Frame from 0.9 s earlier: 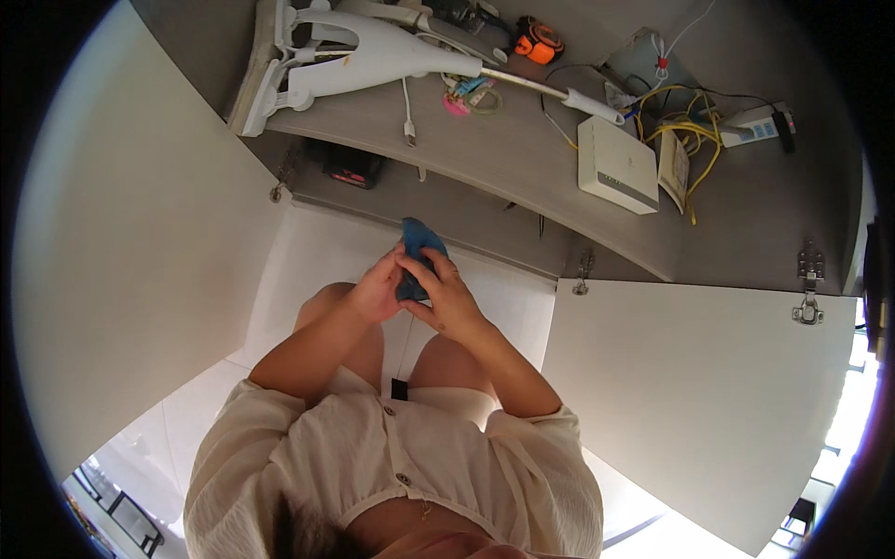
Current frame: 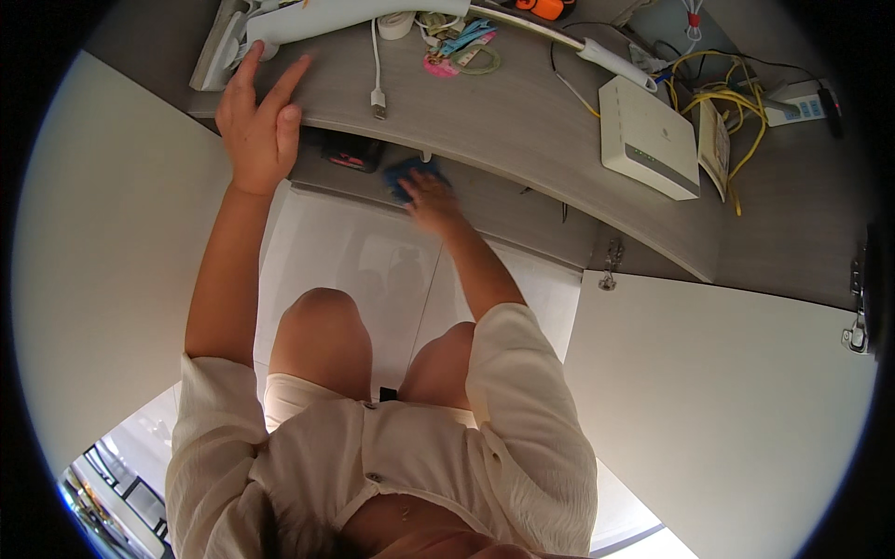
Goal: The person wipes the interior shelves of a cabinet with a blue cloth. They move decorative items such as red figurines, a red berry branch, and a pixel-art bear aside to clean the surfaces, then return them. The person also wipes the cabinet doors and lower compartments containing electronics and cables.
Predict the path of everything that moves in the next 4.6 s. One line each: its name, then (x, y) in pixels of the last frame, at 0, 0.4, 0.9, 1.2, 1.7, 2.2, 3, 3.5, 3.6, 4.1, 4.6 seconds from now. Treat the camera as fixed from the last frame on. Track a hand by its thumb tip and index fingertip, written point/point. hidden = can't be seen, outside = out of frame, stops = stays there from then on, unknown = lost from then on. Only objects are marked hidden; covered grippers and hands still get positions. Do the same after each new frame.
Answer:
blue cloth: (415, 177) (417, 181) (411, 188) (555, 234) (572, 239) (540, 224) (324, 184) (461, 230) (442, 223) (332, 197) (534, 260)
left hand: (296, 99)/(306, 52) (288, 106)/(297, 64) (292, 111)/(300, 69) (292, 108)/(302, 67) (288, 107)/(298, 63) (284, 109)/(292, 68) (294, 115)/(301, 74) (295, 112)/(305, 77) (296, 114)/(304, 78) (296, 120)/(298, 83) (283, 115)/(291, 79)
right hand: (406, 203)/(407, 177) (409, 189)/(421, 167) (403, 204)/(406, 178) (548, 226)/(563, 217) (560, 231)/(561, 230) (521, 226)/(537, 213) (308, 200)/(302, 191) (456, 249)/(452, 233) (435, 245)/(431, 231) (329, 221)/(326, 208) (535, 275)/(527, 255)

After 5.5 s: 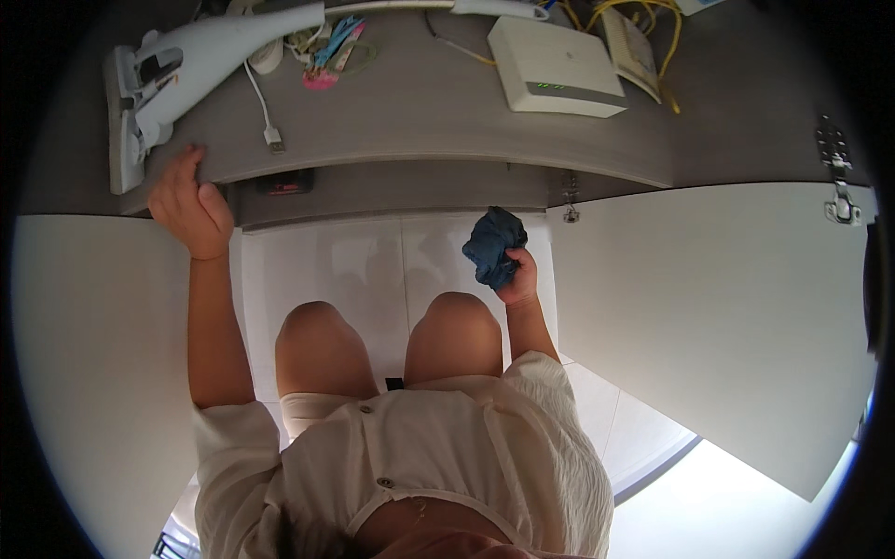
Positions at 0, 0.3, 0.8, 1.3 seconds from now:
blue cloth: (494, 247) (509, 245) (545, 397) (792, 466)
left hand: (205, 179)/(200, 147) (217, 180)/(213, 150) (257, 312)/(238, 276) unknown
right hand: (510, 253)/(492, 224) (558, 226)/(510, 202) (546, 400)/(554, 362) (804, 457)/(830, 409)

